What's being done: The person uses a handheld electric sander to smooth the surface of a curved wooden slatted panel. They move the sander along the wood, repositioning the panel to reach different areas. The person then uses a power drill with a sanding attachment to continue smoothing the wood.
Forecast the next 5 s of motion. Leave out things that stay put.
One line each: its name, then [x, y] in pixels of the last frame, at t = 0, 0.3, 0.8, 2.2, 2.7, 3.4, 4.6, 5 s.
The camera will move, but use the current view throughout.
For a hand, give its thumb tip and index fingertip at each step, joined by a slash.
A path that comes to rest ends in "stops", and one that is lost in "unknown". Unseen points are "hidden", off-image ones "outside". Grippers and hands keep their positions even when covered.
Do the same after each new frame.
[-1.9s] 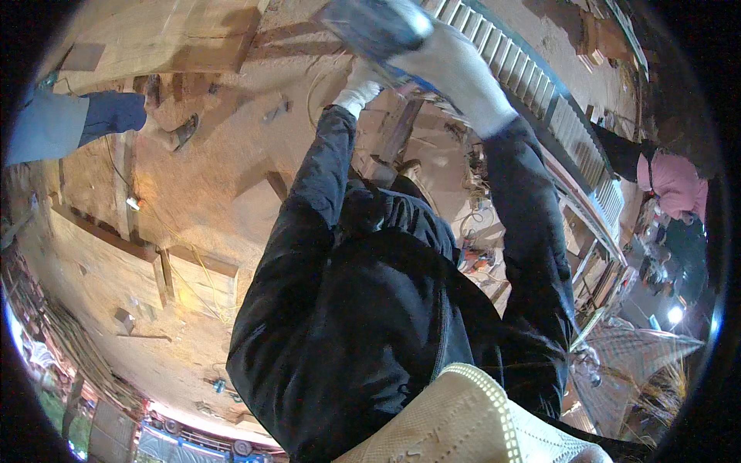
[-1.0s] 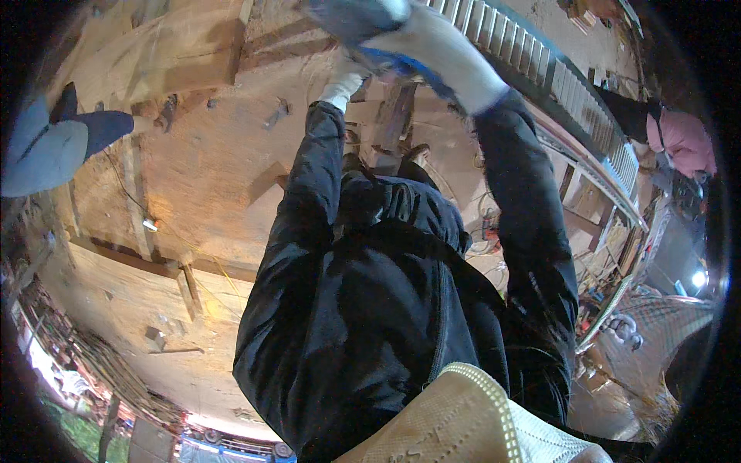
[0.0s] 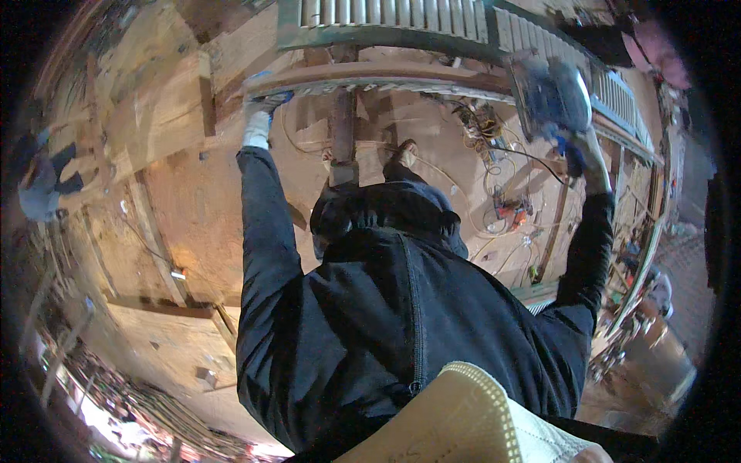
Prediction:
blue electric sander: [550, 98] [493, 122] [405, 87] [325, 97] [307, 98] [462, 105] [357, 106] [518, 122]
bare wooden slatted panel: [446, 81] [435, 76] [363, 68] [318, 67] [494, 76] [433, 76] [471, 91] [460, 96]
left hand: [282, 90]/[266, 74] [287, 91]/[270, 75] [301, 90]/[284, 72] [300, 83]/[295, 67] [292, 73]/[293, 68] [222, 86]/[249, 76] [213, 89]/[240, 82] [208, 90]/[216, 88]
right hand: [559, 121]/[553, 114] [524, 149]/[521, 113] [446, 107]/[438, 75] [364, 114]/[371, 79] [354, 111]/[363, 84] [503, 120]/[494, 95] [403, 117]/[398, 97] [546, 137]/[534, 100]

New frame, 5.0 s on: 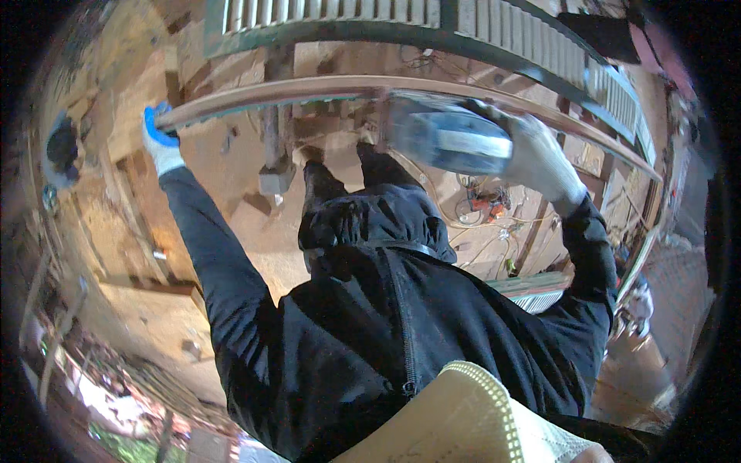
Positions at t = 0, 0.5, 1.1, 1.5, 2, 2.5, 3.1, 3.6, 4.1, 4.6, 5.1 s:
blue electric sander: [448, 135] [452, 128] [224, 130] [194, 142] [379, 122] [532, 187] [528, 108] [513, 148] [501, 231] [467, 256] [488, 271]
bare wooden slatted panel: [417, 87] [405, 83] [375, 62] [436, 82] [441, 86] [427, 98] [426, 80] [463, 69] [502, 83] [525, 110] [485, 133]
left hand: [149, 110]/[158, 104] [153, 108]/[167, 102] [151, 123]/[183, 91] [147, 119]/[173, 98] [183, 98]/[182, 95] [267, 87]/[261, 80] [294, 81]/[281, 68] [325, 95]/[312, 57] [507, 110]/[536, 87] [511, 151]/[545, 142] [476, 171]/[496, 174]
right hand: [488, 156]/[475, 106] [496, 154]/[492, 111] [249, 143]/[253, 109] [238, 148]/[235, 124] [429, 140]/[426, 115] [553, 210]/[554, 190] [526, 155]/[535, 135] [501, 182]/[522, 169] [496, 224]/[492, 228] [470, 251]/[469, 252] [492, 270]/[491, 270]

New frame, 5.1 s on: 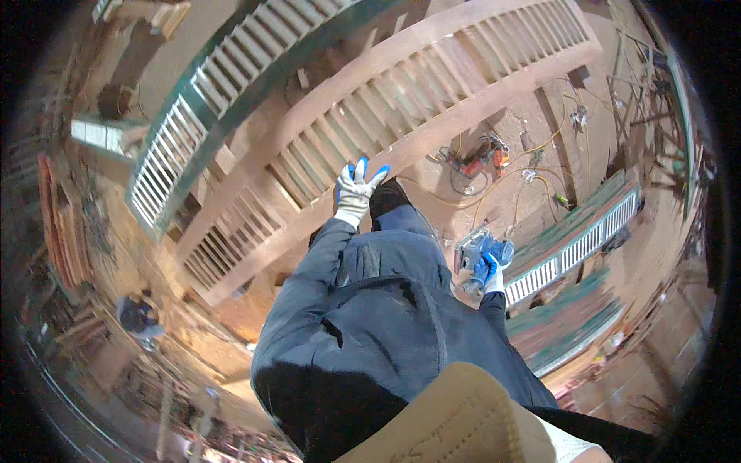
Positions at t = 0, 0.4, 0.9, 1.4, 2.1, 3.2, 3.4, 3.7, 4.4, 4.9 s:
blue electric sander: [483, 253] [499, 245] [445, 193] [487, 177] [531, 197] [522, 143] [518, 141] [490, 119] [481, 160] hidden
bare wooden slatted panel: [382, 116] [363, 121] [358, 108] [358, 108] [376, 94] [336, 91] stops
left hand: [363, 181]/[384, 166] [377, 188]/[360, 158] [444, 251]/[433, 243] [458, 224]/[442, 215] [450, 83]/[451, 92] [525, 164]/[506, 160] [516, 152]/[501, 153] [506, 144]/[497, 145] [441, 107]/[431, 106] [450, 124]/[446, 111]
right hand: [486, 250]/[485, 250] [501, 242]/[499, 242] [451, 196]/[447, 194] [504, 175]/[501, 174] [541, 192]/[539, 193] [521, 138]/[518, 137] [514, 133]/[511, 134] [494, 123]/[490, 120] [483, 153]/[482, 156] [495, 163]/[492, 163]

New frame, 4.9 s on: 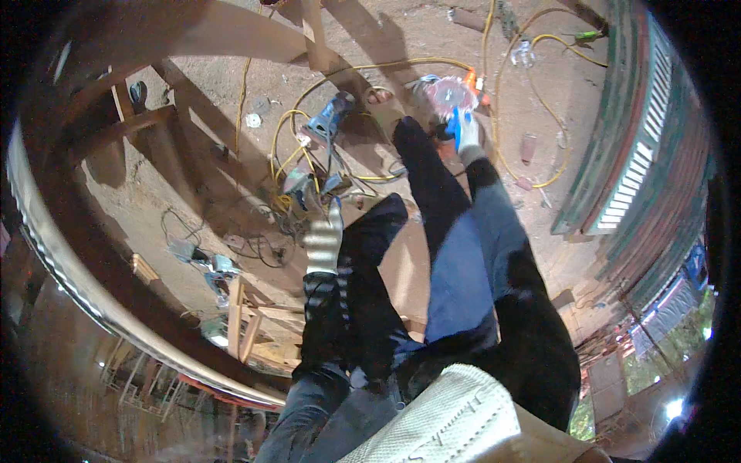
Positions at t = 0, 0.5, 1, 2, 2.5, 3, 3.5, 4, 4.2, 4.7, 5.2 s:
red drill with sanding wheel: [452, 112] [508, 245] [463, 424] outside outside [349, 462] [359, 458] [336, 449] [319, 435] [302, 403] [304, 404]
left hand: [336, 199]/[315, 189] [354, 335]/[343, 316] [481, 367]/[474, 326] outside [346, 459]/[332, 462] [353, 456]/[340, 454] [372, 459]/[356, 457] [338, 450]/[328, 449] [320, 426]/[314, 423] [305, 394]/[301, 392] [309, 395]/[305, 394]
right hand: [467, 108]/[463, 111] [512, 249]/[509, 249] outside outside outside outside [328, 455]/[307, 444] [298, 442]/[301, 441] [292, 447]/[289, 446] [276, 416]/[277, 416] [278, 418]/[279, 417]

